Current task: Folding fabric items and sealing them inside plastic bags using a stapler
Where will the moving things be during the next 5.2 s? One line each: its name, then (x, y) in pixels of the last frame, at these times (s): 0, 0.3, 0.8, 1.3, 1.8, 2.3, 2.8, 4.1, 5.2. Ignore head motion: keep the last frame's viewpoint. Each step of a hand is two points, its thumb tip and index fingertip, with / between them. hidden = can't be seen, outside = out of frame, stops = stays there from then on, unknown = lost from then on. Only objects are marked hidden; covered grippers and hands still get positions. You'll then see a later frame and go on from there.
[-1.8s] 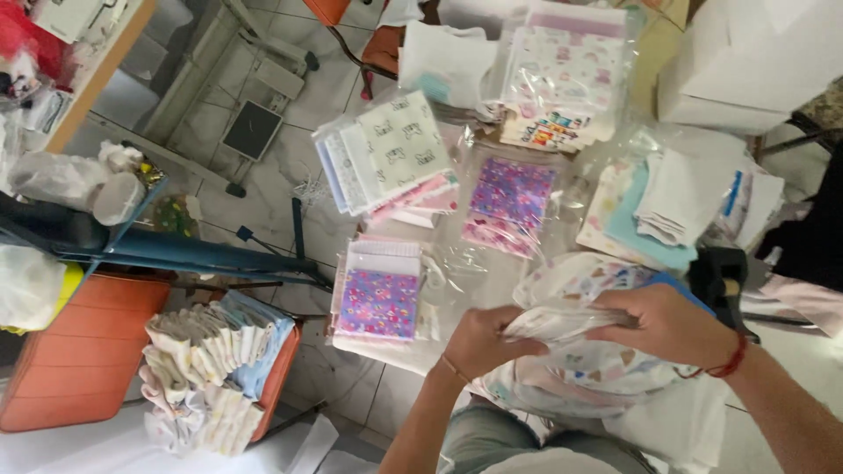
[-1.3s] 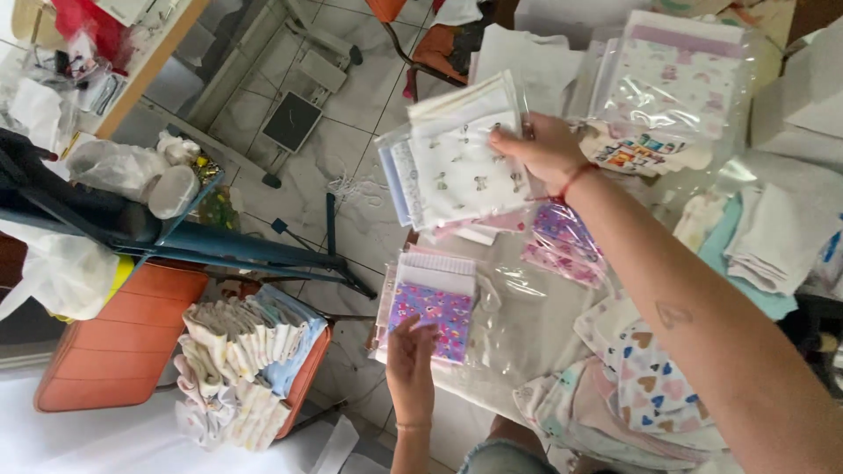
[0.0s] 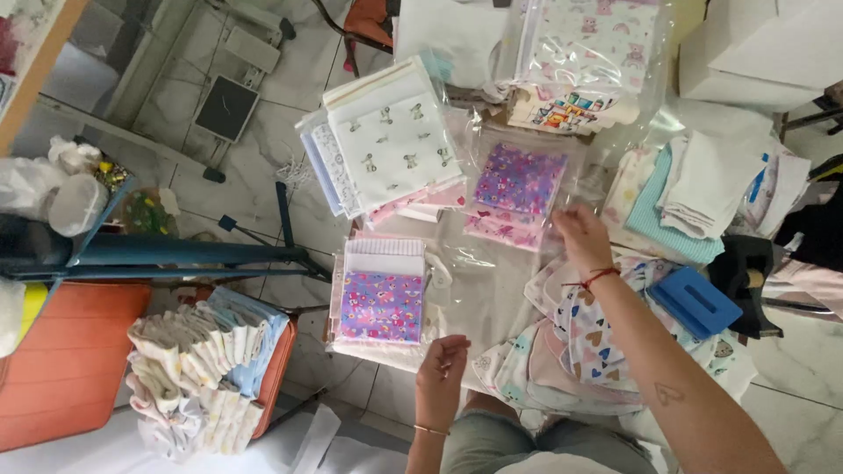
bagged purple floral and striped cloths: (383, 292) (383, 292) (403, 299) (504, 323) (526, 318) (525, 323) (525, 326) (524, 321) (506, 323)
left hand: (460, 351)/(465, 341) (410, 359)/(408, 335) (441, 338)/(441, 336) (470, 314)/(461, 286) (498, 382)/(508, 379) (509, 390)/(507, 390) (507, 395)/(501, 398) (568, 413)/(571, 363) (560, 410)/(561, 363)
right hand: (554, 213)/(553, 218) (553, 209)/(551, 196) (450, 353)/(451, 332) (538, 306)/(531, 302) (612, 357)/(590, 354) (604, 343)/(608, 349) (603, 346)/(605, 349) (794, 344)/(796, 360) (533, 343)/(532, 340)

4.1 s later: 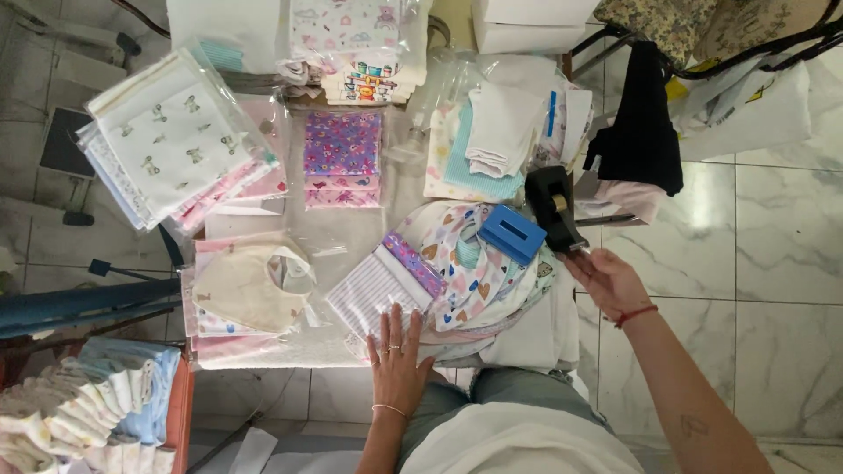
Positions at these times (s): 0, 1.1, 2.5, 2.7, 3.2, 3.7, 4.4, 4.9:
blue stapler / punch: (512, 234) (512, 234) (512, 234) (512, 234) (498, 241) (451, 277) (463, 288) (465, 288)
bagged purple floral and striped cloths: (383, 287) (369, 294) (410, 333) (431, 361) (427, 337) (436, 335) stops
left hand: (430, 360)/(416, 313) (426, 359)/(411, 315) (369, 357)/(365, 357) (400, 339)/(401, 319) (402, 304)/(406, 305) (420, 300)/(418, 294) (421, 303)/(419, 297) (428, 303)/(428, 297)
right hand: (591, 249)/(594, 262) (391, 305)/(388, 302) (445, 328)/(437, 318) (482, 283)/(479, 277) (500, 253)/(518, 241) (449, 290)/(426, 258) (457, 303)/(437, 271) (458, 305)/(439, 273)

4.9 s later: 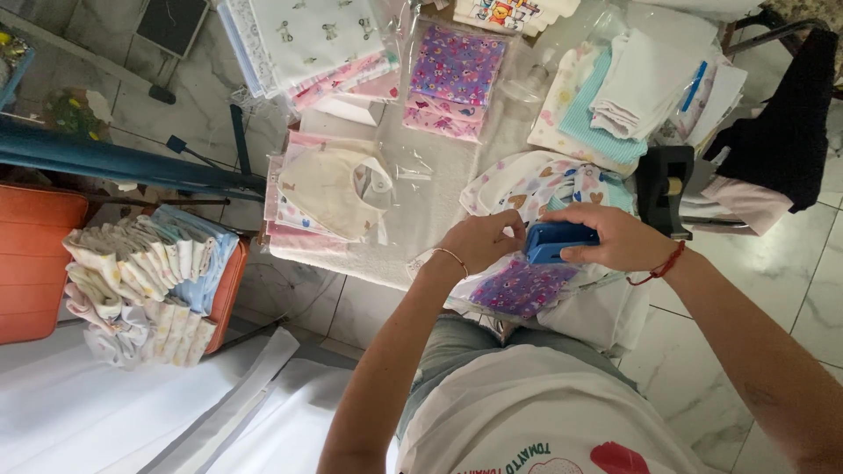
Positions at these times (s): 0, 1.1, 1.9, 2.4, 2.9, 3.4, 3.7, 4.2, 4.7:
blue stapler / punch: (558, 242) (604, 219) (617, 210) stops
bagged purple floral and striped cloths: (511, 286) (507, 284) (497, 71) (456, 78) stops
bagged cream bib: (333, 191) (333, 191) (333, 191) (347, 178) (409, 217) (427, 194) (437, 171) (472, 227) (476, 233)
left hand: (520, 245)/(520, 239) (506, 241)/(499, 242) (338, 234)/(356, 218) (377, 222)/(373, 207) (449, 240)/(438, 228) (386, 151)/(391, 149) (393, 223)/(400, 222) (452, 304)/(452, 295) (449, 285)/(445, 288)
right hand: (555, 254)/(540, 219) (609, 208)/(607, 191) (508, 78)/(518, 86) (432, 233)/(431, 245) (451, 211)/(460, 210) (454, 142)/(451, 143) (507, 189)/(497, 193) (538, 262)/(527, 261) (532, 247)/(538, 246)

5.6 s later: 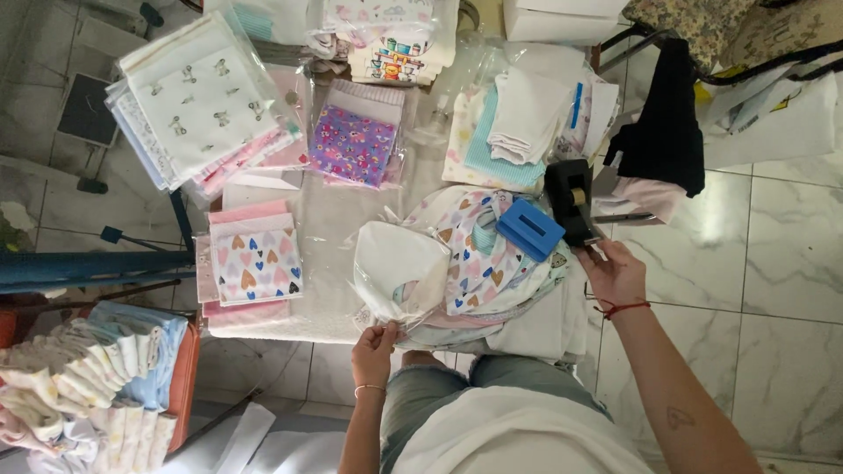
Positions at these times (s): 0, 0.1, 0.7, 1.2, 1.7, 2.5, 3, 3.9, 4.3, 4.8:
bagged cream bib: (399, 271) (399, 272) (399, 273) (380, 273) (363, 269) (368, 266) (365, 196) outside (356, 5) (356, 5)
left hand: (393, 325)/(395, 336) (393, 325)/(395, 335) (394, 325)/(393, 332) (388, 322)/(388, 328) (380, 321)/(381, 327) (380, 314)/(378, 321) (267, 294)/(276, 291) (347, 333)/(346, 326) (345, 315)/(348, 294) (363, 323)/(352, 282)
right hand: (605, 240)/(609, 255) (603, 246)/(609, 261) (590, 280)/(591, 282) (372, 278)/(356, 273) (390, 281)/(381, 281) (402, 323)/(383, 285) (429, 184)/(439, 177) outside (466, 76)/(468, 54) (396, 253)/(401, 242)

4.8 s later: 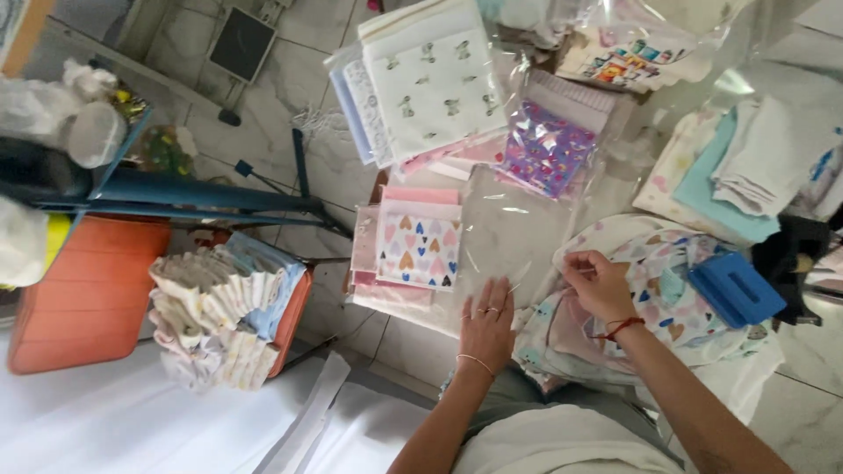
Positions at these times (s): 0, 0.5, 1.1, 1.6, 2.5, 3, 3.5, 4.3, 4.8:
bagged heart-print and pink cloths: (418, 238) (500, 255) (540, 275) (512, 247) (509, 260) (512, 266) stops
left hand: (510, 334)/(513, 292) (510, 256)/(496, 241) (524, 266)/(533, 228) (483, 334)/(493, 335) (482, 331)/(481, 328) (469, 312)/(460, 309) (480, 316)/(459, 305) (532, 332)/(542, 302) (530, 333)/(542, 303)
right hand: (564, 272)/(570, 261) (561, 282)/(563, 275) (589, 289)/(582, 296) (588, 338)/(573, 332) (582, 314)/(568, 311) (569, 286)/(565, 288) (571, 311)/(575, 267) (834, 305)/(819, 310) (830, 338)/(826, 345)

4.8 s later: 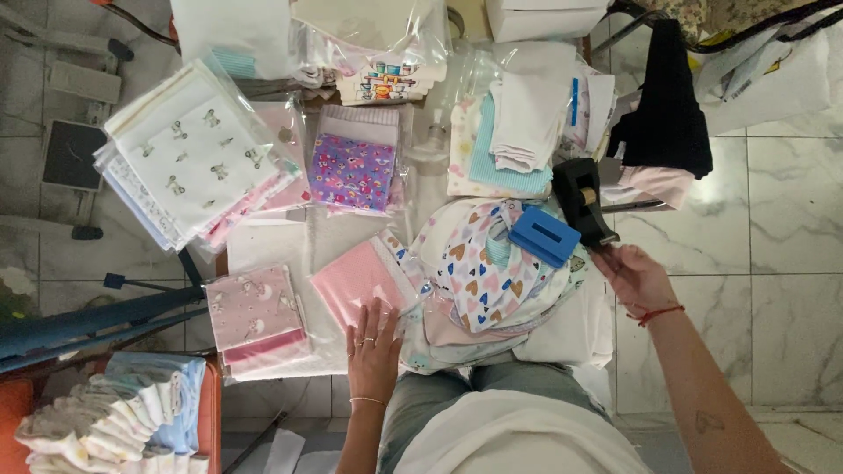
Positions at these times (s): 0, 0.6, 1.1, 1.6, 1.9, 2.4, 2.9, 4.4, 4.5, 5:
bagged heart-print and pink cloths: (367, 283) (363, 284) (336, 296) (340, 292) (339, 291) (319, 300) (338, 296) (357, 285) (356, 287) (409, 352)
left hand: (398, 341)/(395, 310) (391, 340)/(387, 314) (386, 334)/(382, 313) (384, 334)/(382, 315) (388, 335)/(385, 315) (331, 336)/(351, 331) (380, 339)/(357, 325) (387, 334)/(375, 324) (379, 334)/(375, 335) (366, 350)/(354, 341)
right hand: (623, 249)/(623, 256) (588, 233)/(587, 232) (353, 290)/(334, 287) (372, 298)/(357, 288) (365, 303)/(351, 297) (359, 323)/(357, 317) (372, 296)/(375, 298) (413, 314)/(411, 301) (412, 332)/(398, 308) (434, 325)/(421, 323)

